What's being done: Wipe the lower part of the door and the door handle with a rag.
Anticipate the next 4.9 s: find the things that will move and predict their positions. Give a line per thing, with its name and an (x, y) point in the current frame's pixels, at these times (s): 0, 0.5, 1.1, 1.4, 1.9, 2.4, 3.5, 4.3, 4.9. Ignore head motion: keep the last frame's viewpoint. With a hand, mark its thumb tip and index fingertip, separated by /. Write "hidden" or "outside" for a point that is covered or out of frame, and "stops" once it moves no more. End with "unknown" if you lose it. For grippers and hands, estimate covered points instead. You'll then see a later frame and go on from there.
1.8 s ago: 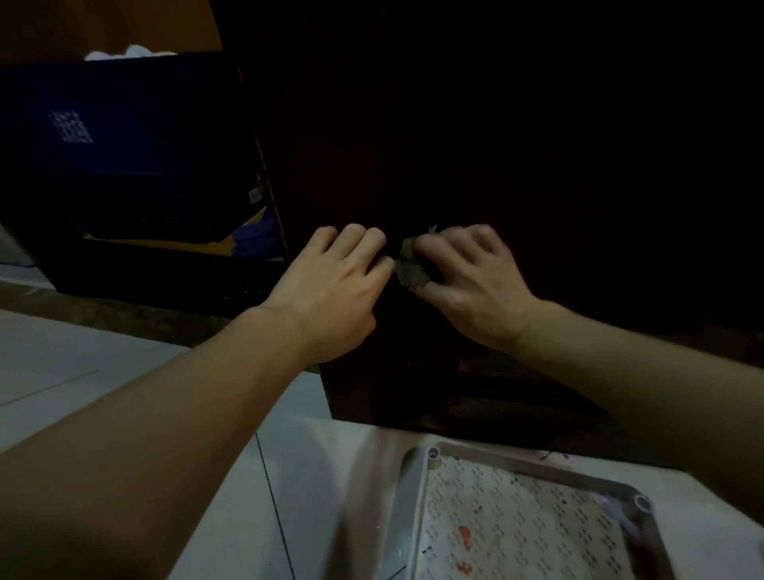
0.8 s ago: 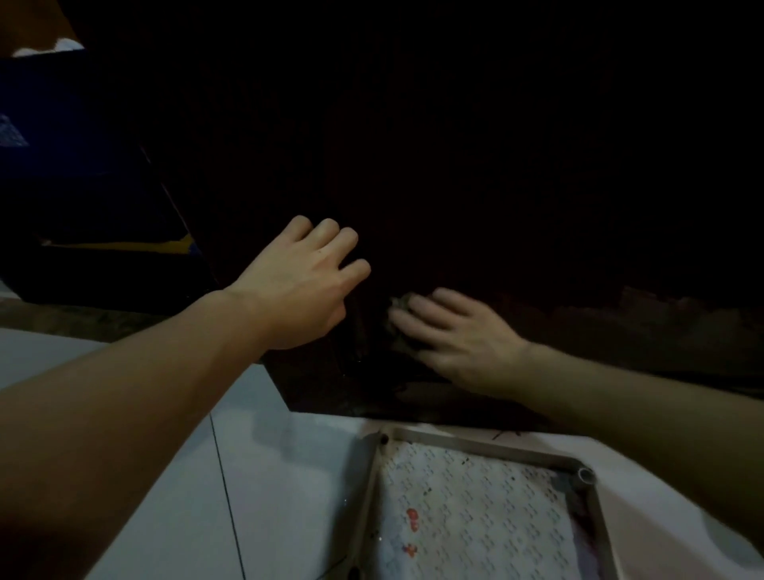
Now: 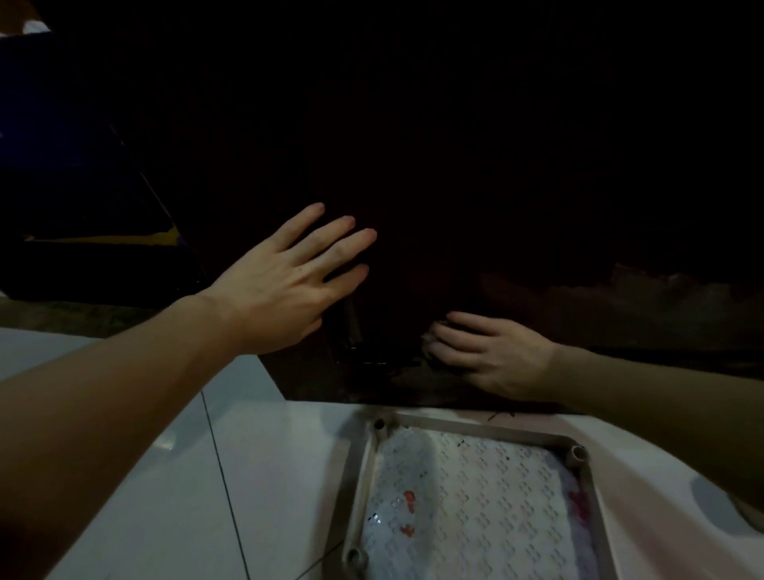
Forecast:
dark grey-green rag: (437, 343) (453, 336) (507, 330) (462, 287) (492, 313) (536, 333) (641, 297) (639, 295) (675, 300)
left hand: (312, 312)/(356, 256) (355, 303)/(399, 263) (413, 294)/(454, 260) (431, 288)/(453, 251) (437, 293)/(471, 258) (456, 293)/(509, 264) (517, 288)/(570, 253) (552, 312)/(605, 278) (568, 310)/(624, 278)
right hand: (469, 361)/(447, 348) (479, 363)/(476, 356) (545, 352)/(539, 345) (490, 306)/(465, 294) (522, 334)/(506, 328) (571, 353)/(556, 346) (690, 320)/(665, 318) (685, 326)/(663, 321) (726, 332)/(700, 330)

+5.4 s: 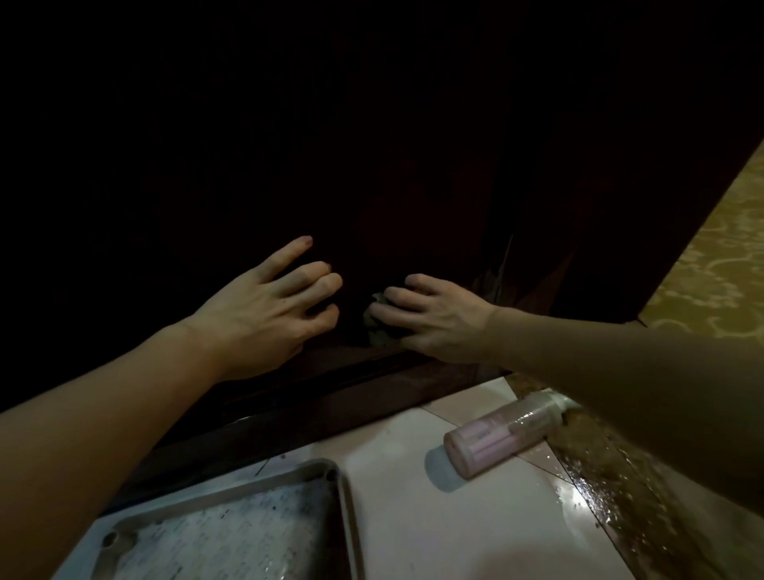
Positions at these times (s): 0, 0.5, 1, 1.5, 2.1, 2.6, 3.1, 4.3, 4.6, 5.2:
dark grey-green rag: (382, 318) (398, 312) (406, 312) (484, 284) (496, 277) (529, 288) (555, 283) (547, 305) (544, 313) (530, 343)
left hand: (292, 338)/(324, 299) (314, 335)/(342, 296) (318, 342)/(351, 301) (353, 330)/(376, 295) (409, 322)/(419, 297) (467, 301)/(489, 263) (476, 298)/(489, 275) (470, 319)/(488, 285) (451, 344)/(469, 304) (442, 347)/(453, 319)
right hand: (413, 334)/(406, 334) (430, 331)/(421, 331) (434, 324)/(429, 326) (522, 296)/(501, 292) (523, 285)/(502, 282) (521, 295)/(536, 274) (560, 274)/(570, 267) (544, 307)/(550, 297) (543, 311)/(547, 305) (525, 343)/(532, 338)

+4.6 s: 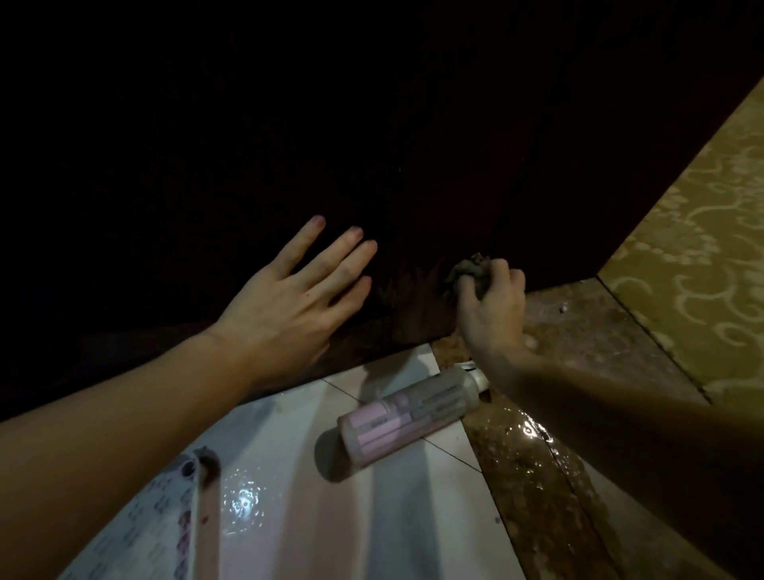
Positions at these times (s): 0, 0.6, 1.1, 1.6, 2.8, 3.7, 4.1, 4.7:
dark grey-green rag: (470, 274) (457, 309) (439, 330) (424, 325) (417, 349) (419, 316) (398, 352) (406, 249)
left hand: (327, 319)/(358, 264) (322, 321)/(342, 283) (311, 320)/(328, 287) (279, 323)/(311, 287) (256, 325)/(279, 293) (243, 324)/(270, 293) (216, 321)/(240, 292) (233, 316)/(259, 289)
right hand: (468, 273)/(477, 264) (452, 308)/(458, 303) (440, 315)/(447, 317) (427, 318)/(425, 317) (419, 332)/(421, 328) (414, 313)/(416, 307) (400, 335)/(403, 331) (404, 237)/(412, 233)

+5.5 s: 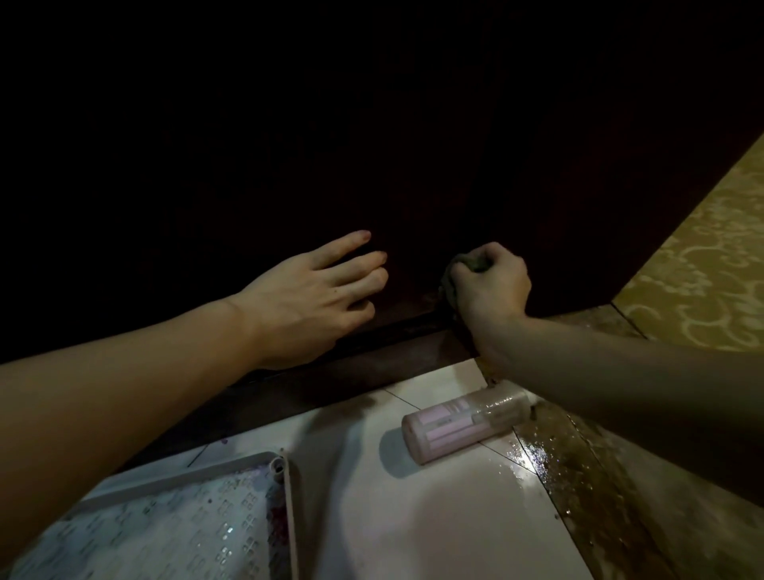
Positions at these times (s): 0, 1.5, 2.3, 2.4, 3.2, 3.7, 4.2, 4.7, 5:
dark grey-green rag: (462, 274) (361, 339) (451, 313) (423, 322) (342, 335) (308, 320) (279, 326) (249, 357) (238, 382)
left hand: (338, 318)/(353, 293) (219, 347)/(249, 313) (248, 337)/(279, 301) (239, 335)/(270, 301) (175, 357)/(213, 313) (92, 372)/(132, 330) (32, 391)/(80, 343) outside/(46, 351) outside/(29, 356)
right hand: (457, 261)/(461, 260) (355, 332)/(359, 331) (453, 305)/(469, 300) (427, 310)/(437, 306) (341, 325)/(346, 320) (300, 314)/(311, 306) (271, 323)/(281, 319) (240, 359)/(244, 356) (238, 383)/(237, 383)

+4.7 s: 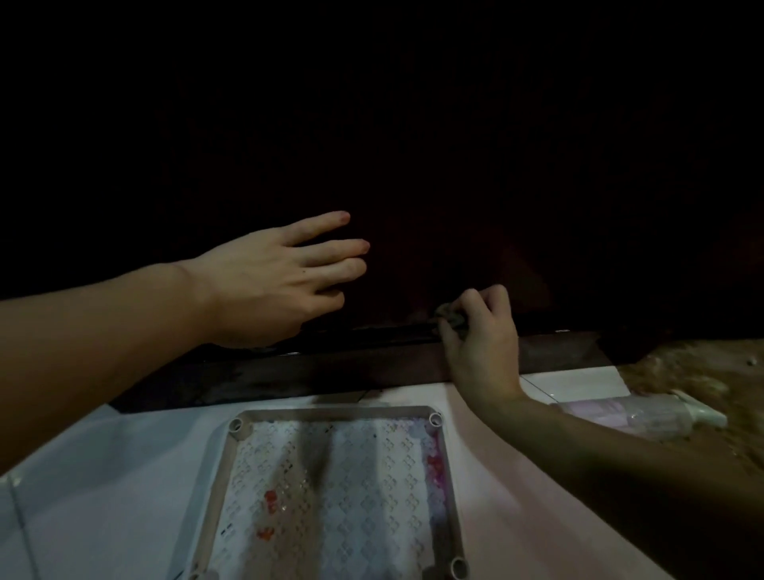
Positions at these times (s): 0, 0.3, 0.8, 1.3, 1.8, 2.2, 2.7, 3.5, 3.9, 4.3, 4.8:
dark grey-green rag: (451, 317) (428, 338) (401, 336) (358, 330) (250, 344) (263, 345) (317, 341) (402, 334) (460, 331) (520, 327) (610, 336)
left hand: (291, 316)/(325, 283) (284, 315)/(315, 285) (256, 318)/(287, 289) (210, 329)/(243, 295) (131, 338)/(176, 306) (82, 356)/(139, 320) (148, 341)/(201, 316) (310, 322)/(335, 312) (379, 326)/(407, 317) (451, 328)/(472, 322) (476, 329)/(506, 323)
right hand: (440, 318)/(450, 315) (425, 340)/(431, 339) (399, 353)/(396, 338) (355, 360)/(348, 354) (268, 385)/(247, 377) (292, 398)/(266, 373) (349, 382)/(322, 369) (425, 368)/(403, 364) (478, 360)/(456, 358) (534, 349)/(516, 352) (627, 361)/(601, 353)

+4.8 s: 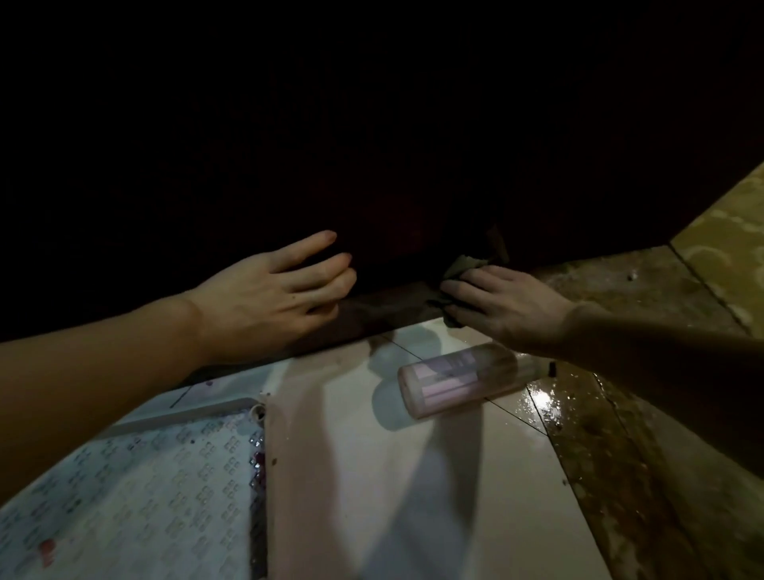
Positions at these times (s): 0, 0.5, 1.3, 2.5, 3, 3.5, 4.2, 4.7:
dark grey-green rag: (460, 280) (428, 334) (405, 337) (355, 315) (346, 354) (291, 323) (292, 364) (222, 342)
left hand: (284, 300)/(323, 286) (301, 300)/(329, 280) (219, 309)/(244, 302) (187, 316)/(228, 303) (169, 319)/(197, 308) (153, 331)/(198, 311) (55, 370)/(107, 352) outside/(39, 361)
right hand: (476, 307)/(454, 300) (440, 350)/(421, 345) (420, 349)/(400, 347) (372, 323)/(355, 324) (362, 355)/(345, 354) (297, 333)/(299, 329) (315, 374)/(302, 374) (245, 365)/(225, 365)

